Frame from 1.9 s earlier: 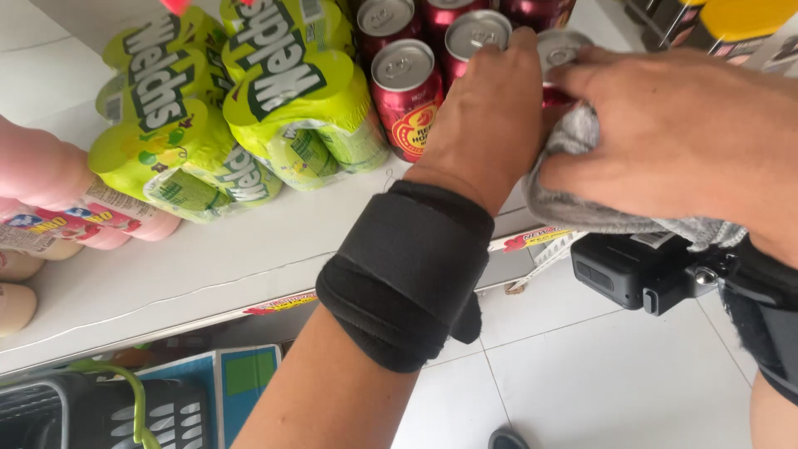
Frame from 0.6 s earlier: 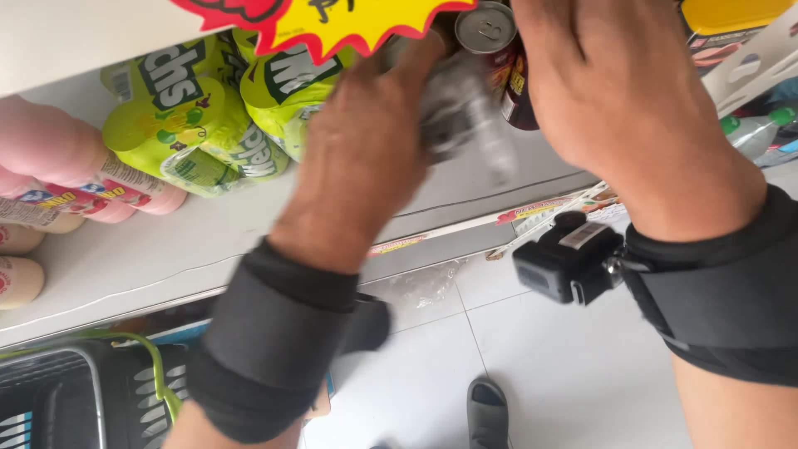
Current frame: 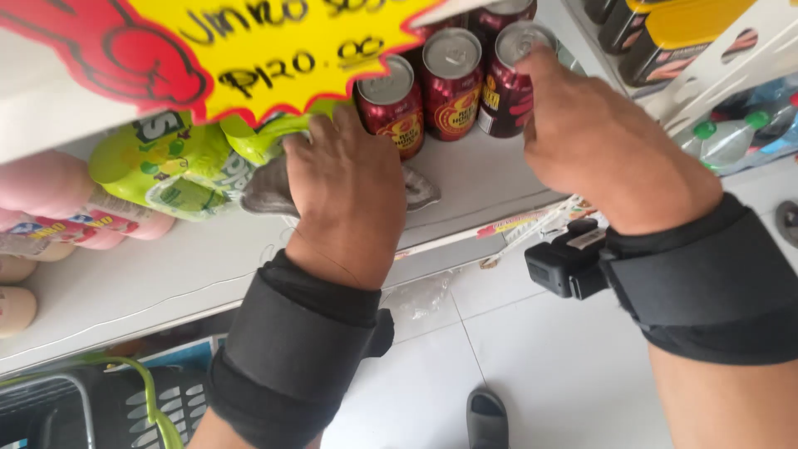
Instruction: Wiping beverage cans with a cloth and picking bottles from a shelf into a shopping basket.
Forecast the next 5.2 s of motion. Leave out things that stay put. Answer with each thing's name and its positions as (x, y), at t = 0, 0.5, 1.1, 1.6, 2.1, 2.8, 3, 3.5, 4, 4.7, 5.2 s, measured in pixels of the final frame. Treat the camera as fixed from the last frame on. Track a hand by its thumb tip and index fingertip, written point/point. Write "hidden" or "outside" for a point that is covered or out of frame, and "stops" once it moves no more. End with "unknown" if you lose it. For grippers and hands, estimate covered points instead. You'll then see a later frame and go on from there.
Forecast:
gray cloth: (327, 193) (325, 198) (302, 204) stops
red beer can: (391, 110) (391, 110) (390, 103) (392, 99) (386, 101) (382, 96) (386, 98) (390, 97) (390, 97) (402, 105) (394, 102)
red beer can: (511, 82) (506, 91) (504, 87) (503, 92) (517, 84) (508, 92) (508, 92) (515, 91) (509, 102) stops
left hand: (372, 169)/(368, 163) (362, 180)/(361, 177) (383, 149)/(389, 126) (402, 127)/(411, 106) (416, 124)/(432, 68) (426, 117)/(431, 78) (424, 111)/(427, 72) (462, 117)/(459, 111) (462, 87)/(471, 76) (392, 111)/(399, 105) (389, 105)/(397, 112)
right hand: (543, 116)/(529, 58) (544, 101)/(512, 64) (534, 101)/(498, 59) (529, 106)/(502, 60) (491, 124)/(454, 72) (538, 91)/(508, 60) (542, 93)/(506, 57) (546, 86)/(509, 60) (557, 84)/(526, 76) (552, 83)/(506, 63) (579, 78)/(568, 84)

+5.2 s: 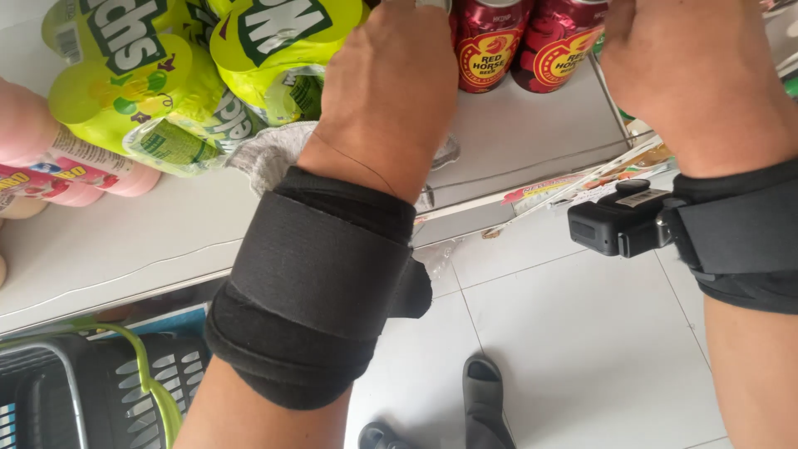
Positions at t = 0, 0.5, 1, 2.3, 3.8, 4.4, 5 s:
red beer can: (557, 42) (557, 42) (557, 42) (557, 15) hidden hidden hidden
left hand: (423, 41)/(429, 52) (426, 60)/(438, 23) (422, 75)/(446, 13) (420, 74)/(435, 17) unknown
right hand: (657, 12)/(641, 21) outside/(652, 14) (529, 49)/outside (555, 54)/outside unknown

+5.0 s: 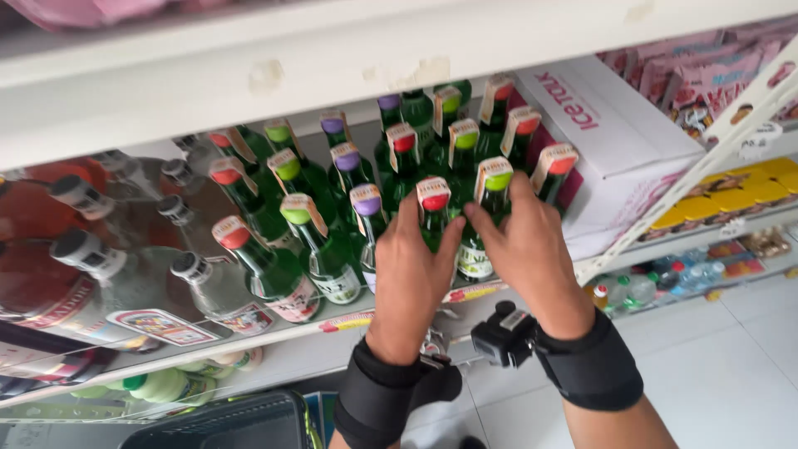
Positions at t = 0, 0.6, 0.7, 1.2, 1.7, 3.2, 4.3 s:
red-capped green soju bottle: (434, 231) (441, 194) (424, 195) (402, 337) outside outside outside
lime-capped green soju bottle: (481, 227) (518, 196) (520, 195) (505, 308) (326, 423) (238, 436) (213, 440)
left hand: (456, 220)/(424, 190) (466, 191)/(435, 176) (454, 197)/(426, 175) (430, 327)/(396, 294) outside/(162, 428) (194, 444)/(179, 446) outside/(148, 448)
right hand: (473, 213)/(501, 196) (503, 183)/(530, 145) (522, 177)/(550, 142) (501, 307)/(509, 268) (291, 441)/(302, 395) (211, 445)/(212, 427) outside/(188, 422)

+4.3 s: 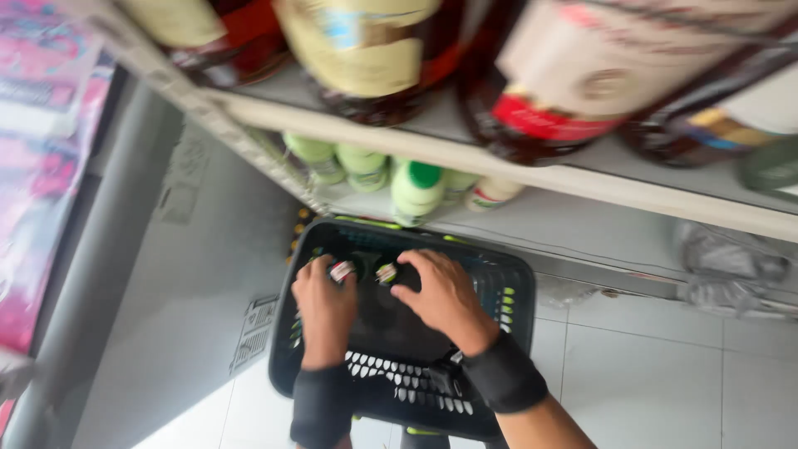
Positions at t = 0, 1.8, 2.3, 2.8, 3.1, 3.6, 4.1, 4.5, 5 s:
red-capped green soju bottle: hidden hidden hidden hidden outside (450, 309) (431, 276) (426, 275) (425, 276)

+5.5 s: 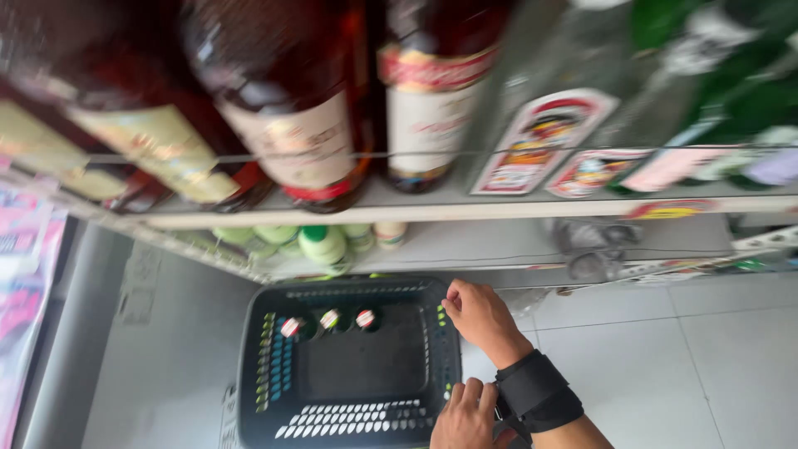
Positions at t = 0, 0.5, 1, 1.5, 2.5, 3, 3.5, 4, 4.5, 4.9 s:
lime-capped green soju bottle: outside outside outside outside outside outside outside outside (411, 327) (410, 317)
left hand: (507, 433)/(489, 394) (607, 442)/(593, 404) (712, 410)/(688, 378) outside outside outside unknown
right hand: (443, 301)/(452, 300) (562, 298)/(571, 299) (648, 274)/(655, 275) (717, 265)/(724, 266) outside outside unknown

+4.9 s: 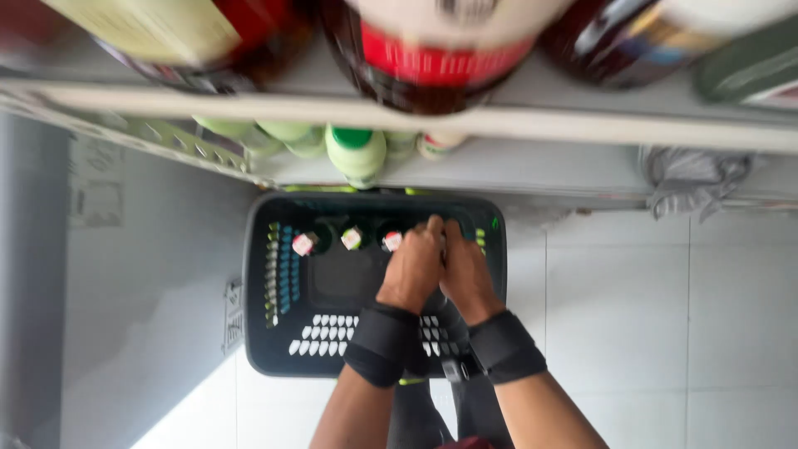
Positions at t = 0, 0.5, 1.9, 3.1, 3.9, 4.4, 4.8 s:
right hand: (436, 250)/(444, 237) (430, 242)/(441, 223) (445, 259)/(457, 213) unknown

